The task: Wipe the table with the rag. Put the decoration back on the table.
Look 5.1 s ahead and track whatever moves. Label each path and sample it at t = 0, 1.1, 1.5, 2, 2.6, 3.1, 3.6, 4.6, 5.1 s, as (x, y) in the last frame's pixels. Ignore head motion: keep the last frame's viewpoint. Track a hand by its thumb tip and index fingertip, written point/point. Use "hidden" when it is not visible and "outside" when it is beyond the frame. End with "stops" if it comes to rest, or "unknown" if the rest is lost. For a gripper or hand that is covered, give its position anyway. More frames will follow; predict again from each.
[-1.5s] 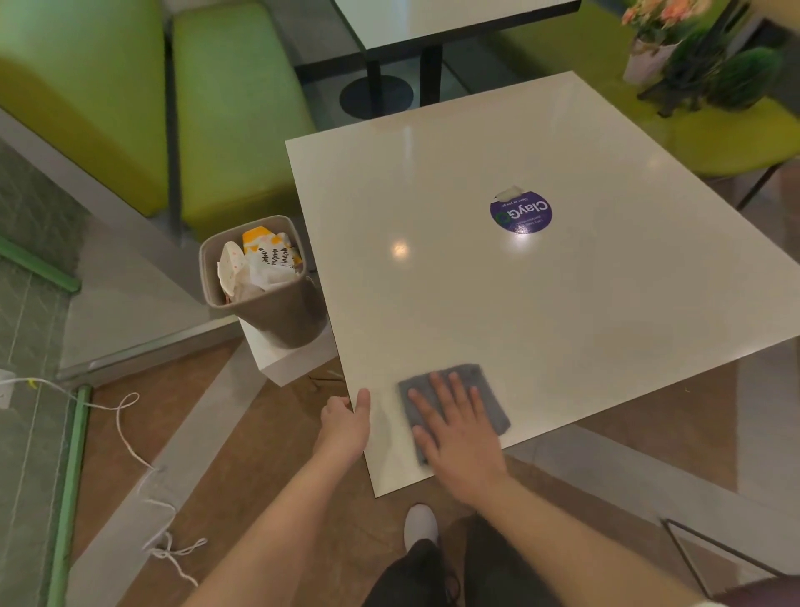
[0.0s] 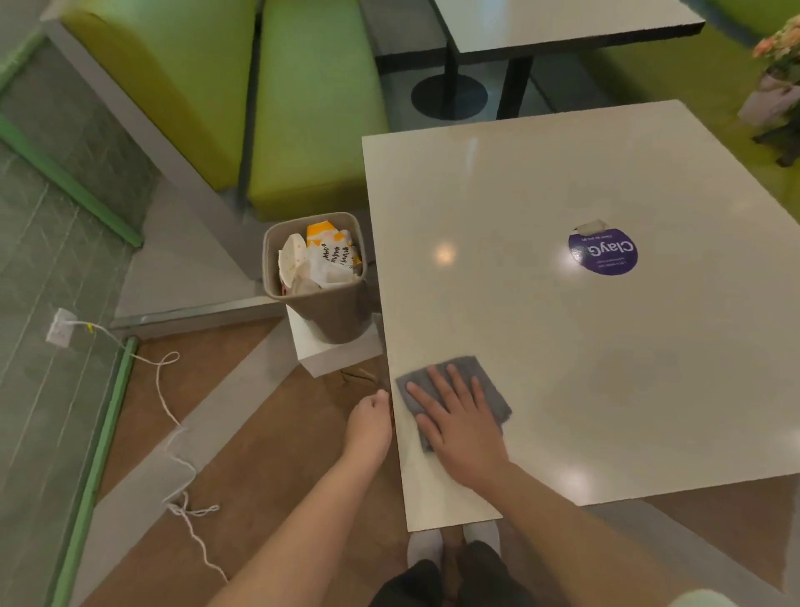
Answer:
gray rag: (454, 398) (443, 370) (537, 393) (488, 448) (582, 440) (646, 402) (714, 429) outside outside
left hand: (383, 389)/(399, 404) (384, 375)/(392, 390) (410, 398)/(397, 397) (431, 400)/(427, 383) (613, 467)/(595, 413) (696, 434)/(665, 381) (773, 468)/(750, 411) outside outside
right hand: (422, 411)/(412, 380) (407, 390)/(404, 356) (503, 400)/(505, 365) (454, 483)/(441, 444) (679, 461)/(662, 437) (777, 521)/(758, 498) outside/(798, 487) outside outside

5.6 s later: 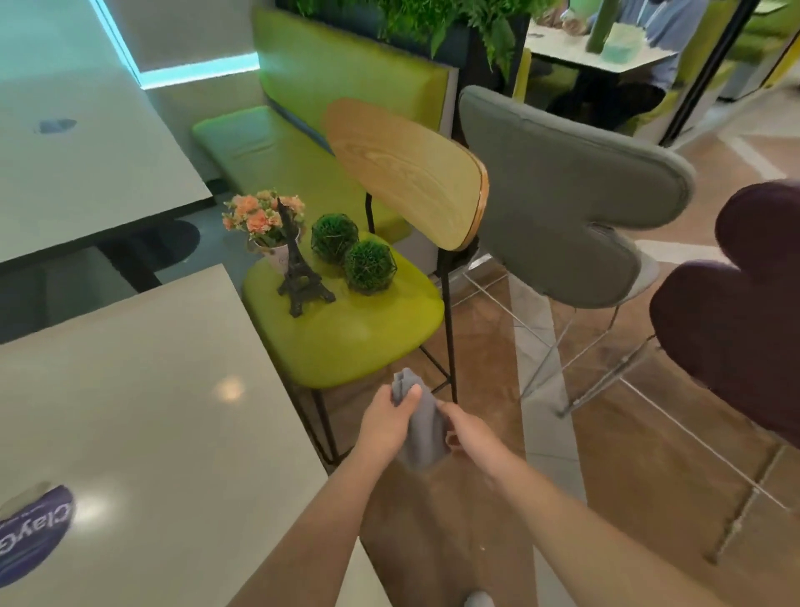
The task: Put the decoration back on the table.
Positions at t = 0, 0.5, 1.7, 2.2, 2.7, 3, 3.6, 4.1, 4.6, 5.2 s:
gray rag: (420, 423) (413, 359) (372, 315) (366, 323) stops
black Eiffel Tower model: (299, 275) (299, 275) (299, 275) (301, 272) (297, 278) (275, 274) (192, 352) outside outside outside
left hand: (417, 386)/(411, 400) (392, 324)/(386, 347) (352, 314)/(334, 310) (304, 256)/(280, 251) (288, 244)/(285, 242) (258, 230)/(254, 230) (153, 303)/(135, 310) outside outside outside
right hand: (438, 402)/(430, 418) (424, 342)/(427, 350) (383, 292)/(386, 289) (331, 260)/(323, 262) (301, 264)/(295, 253) (273, 255)/(268, 247) (185, 331)/(175, 335) outside outside outside

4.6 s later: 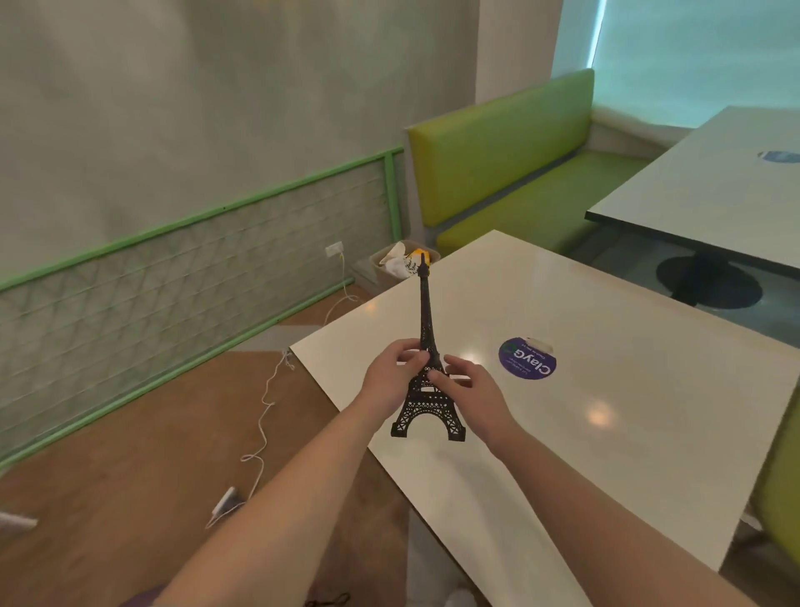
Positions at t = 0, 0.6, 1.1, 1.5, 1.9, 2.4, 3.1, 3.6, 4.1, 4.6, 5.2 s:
black Eiffel Tower model: (429, 380) (438, 315) (462, 287) (473, 275) (488, 268) stops
left hand: (423, 351)/(425, 343) (433, 287)/(437, 281) (458, 262)/(464, 254) (468, 254)/(475, 246) (481, 246)/(487, 239) (487, 243)/(492, 236) (492, 255)/(486, 247) (589, 298)/(586, 298) outside/(790, 442) outside outside
right hand: (430, 371)/(442, 357) (438, 306)/(442, 301) (461, 276)/(461, 271) (471, 264)/(469, 257) (485, 258)/(481, 251) (491, 257)/(486, 258) (514, 258)/(526, 264) (611, 321)/(635, 331) outside outside outside

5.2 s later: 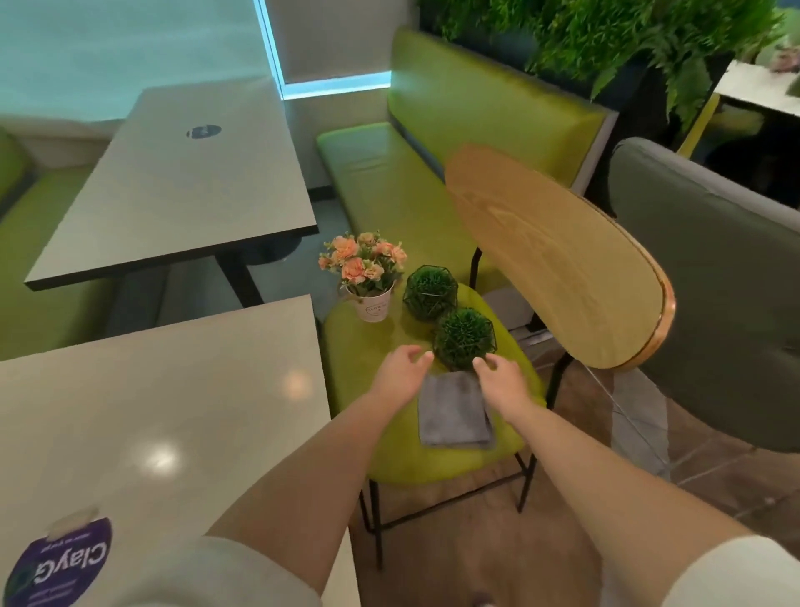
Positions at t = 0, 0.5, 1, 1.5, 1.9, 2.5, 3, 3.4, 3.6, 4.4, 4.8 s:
green grass ball in wire frame: (465, 338) (463, 337) (436, 338) (275, 431) (77, 552) outside outside outside outside outside outside
left hand: (429, 352)/(417, 347) (455, 331)/(429, 336) (431, 333)/(406, 344) (254, 438)/(230, 441) (40, 587)/(12, 584) outside outside outside outside outside outside
right hand: (475, 356)/(485, 353) (483, 330)/(496, 330) (456, 332)/(465, 322) (287, 423)/(304, 401) (84, 551)/(124, 509) outside/(22, 514) outside/(23, 462) outside/(10, 443) outside/(12, 437) outside/(9, 429) outside/(41, 426)

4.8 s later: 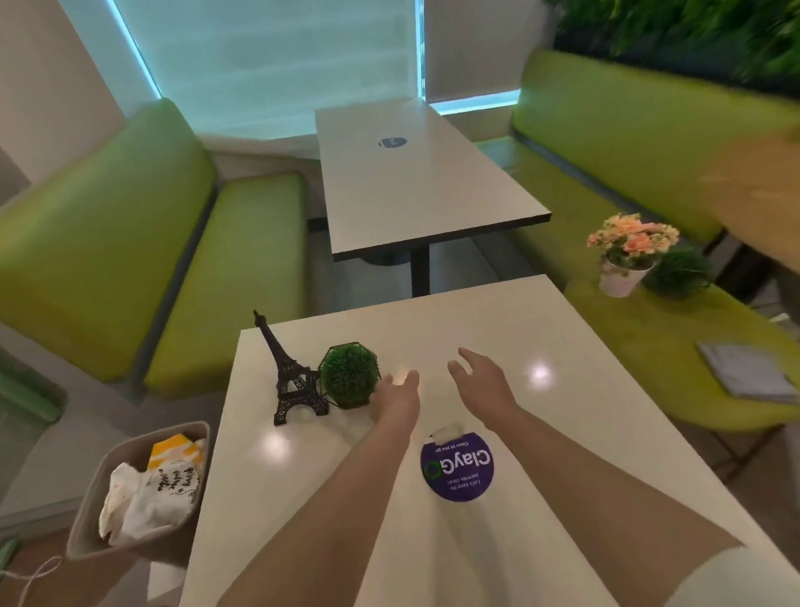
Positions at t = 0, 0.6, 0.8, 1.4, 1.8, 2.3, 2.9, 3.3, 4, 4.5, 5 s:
green grass ball in wire frame: (679, 270) (679, 270) (679, 270) (679, 270) (679, 270) (679, 270) (683, 271) (697, 283) (691, 363) (583, 437) (478, 411)
left hand: (411, 369)/(390, 375) (708, 369)/(652, 363) outside/(758, 370) outside (769, 305)/(725, 299) (717, 282)/(677, 290) (695, 263)/(654, 268) (707, 284)/(665, 286) (708, 354)/(655, 364) (592, 438)/(541, 447) (490, 409)/(445, 417)
right hand: (452, 357)/(460, 345) (751, 392)/(746, 373) outside outside outside (748, 282)/(744, 283) (716, 263)/(714, 269) (737, 271)/(732, 280) (740, 343)/(731, 350) (624, 419)/(613, 411) (503, 395)/(504, 394)

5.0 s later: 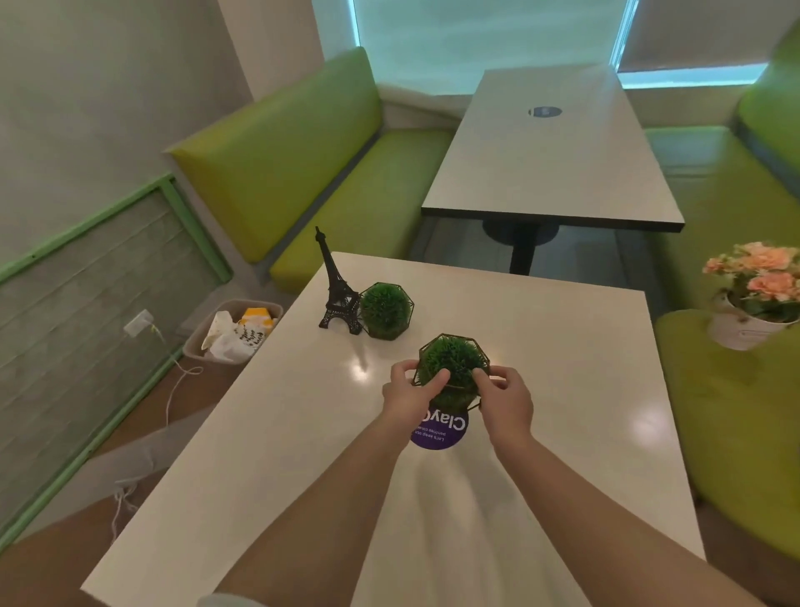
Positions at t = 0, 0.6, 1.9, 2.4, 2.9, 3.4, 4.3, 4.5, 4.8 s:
green grass ball in wire frame: (451, 372) (452, 340) (437, 318) stops
left hand: (453, 368)/(421, 363) (434, 332)/(422, 330) (394, 312)/(360, 287) (393, 313)/(360, 287) (434, 305)/(418, 283) (600, 325)/(595, 319) (767, 321)/(716, 309) (778, 320)/(719, 303) (755, 316)/(712, 308)
right hand: (478, 367)/(486, 369) (475, 336)/(482, 341) (460, 311)/(468, 310) (459, 310)/(469, 310) (518, 324)/(528, 324) (683, 360)/(685, 357) outside outside/(794, 319) (792, 318)/outside

